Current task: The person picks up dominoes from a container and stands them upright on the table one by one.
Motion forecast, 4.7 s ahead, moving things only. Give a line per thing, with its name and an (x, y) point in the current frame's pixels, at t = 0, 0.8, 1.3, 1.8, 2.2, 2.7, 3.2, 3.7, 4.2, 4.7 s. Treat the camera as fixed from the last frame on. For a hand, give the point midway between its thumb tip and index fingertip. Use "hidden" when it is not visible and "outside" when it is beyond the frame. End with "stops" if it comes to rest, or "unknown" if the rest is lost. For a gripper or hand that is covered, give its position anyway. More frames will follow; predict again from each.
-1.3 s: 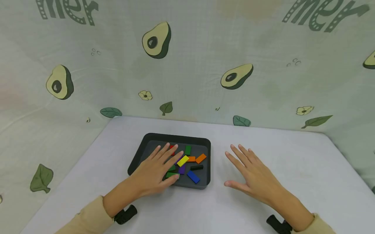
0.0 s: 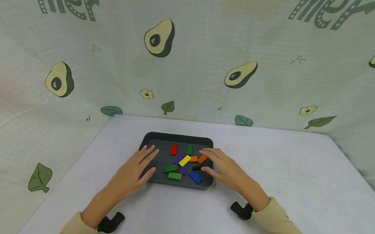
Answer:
black domino: (197, 168) (197, 168) (197, 168) (197, 168) (197, 168) (198, 168) (198, 169) (200, 161) (205, 153) (215, 149)
left hand: (156, 162) (140, 160) (135, 160) (131, 162) stops
right hand: (202, 163) (195, 165) (193, 168) (192, 170) (193, 172) (195, 174) (193, 173) (194, 164) (201, 156) (213, 149)

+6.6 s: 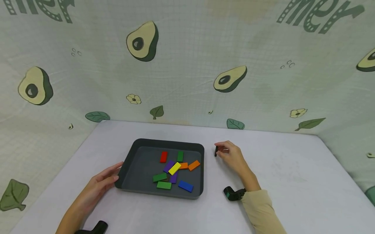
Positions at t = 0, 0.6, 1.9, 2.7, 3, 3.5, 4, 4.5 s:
right hand: (218, 151) (218, 150) (207, 148) (184, 172) (181, 177) (178, 185) (180, 188) (180, 190)

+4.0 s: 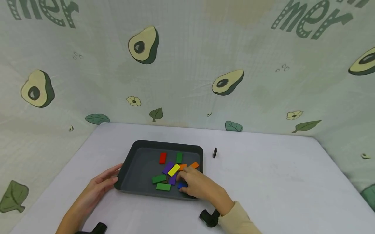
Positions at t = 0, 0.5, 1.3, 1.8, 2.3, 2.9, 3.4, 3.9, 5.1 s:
blue domino: (182, 186) (182, 186) (180, 184) (179, 182) (184, 170) (201, 158) (215, 151) (221, 152) (223, 153)
right hand: (179, 190) (178, 191) (177, 189) (176, 187) (182, 172) (202, 159) (217, 151) (223, 152) (226, 153)

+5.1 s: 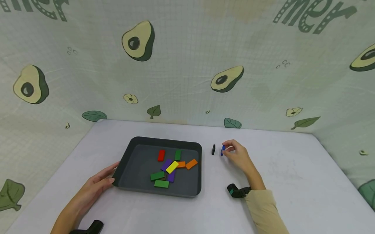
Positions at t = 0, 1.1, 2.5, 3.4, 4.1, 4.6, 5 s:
right hand: (225, 150) (225, 149) (220, 144) (191, 159) (172, 180) (170, 182) (173, 182)

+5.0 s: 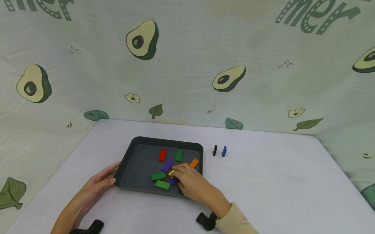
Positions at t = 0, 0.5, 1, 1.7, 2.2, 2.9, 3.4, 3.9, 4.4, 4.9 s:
yellow domino: (172, 173) (179, 180) (179, 177) (181, 175) (183, 170) (192, 158) (201, 153) (208, 149) (214, 147) (221, 145)
right hand: (174, 183) (177, 182) (177, 181) (177, 180) (181, 175) (191, 163) (200, 155) (209, 150) (216, 147) (223, 145)

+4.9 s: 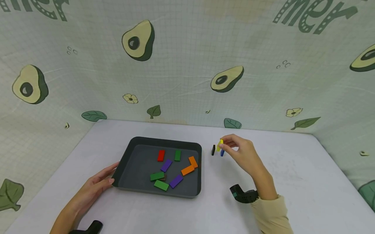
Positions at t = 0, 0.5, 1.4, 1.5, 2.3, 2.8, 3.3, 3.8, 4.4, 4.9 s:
yellow domino: (220, 146) (225, 144) (230, 145) (230, 146) (232, 151) stops
right hand: (223, 145) (228, 144) (233, 145) (234, 145) (235, 149) (235, 150) (235, 151) (235, 151) (236, 150) (236, 147)

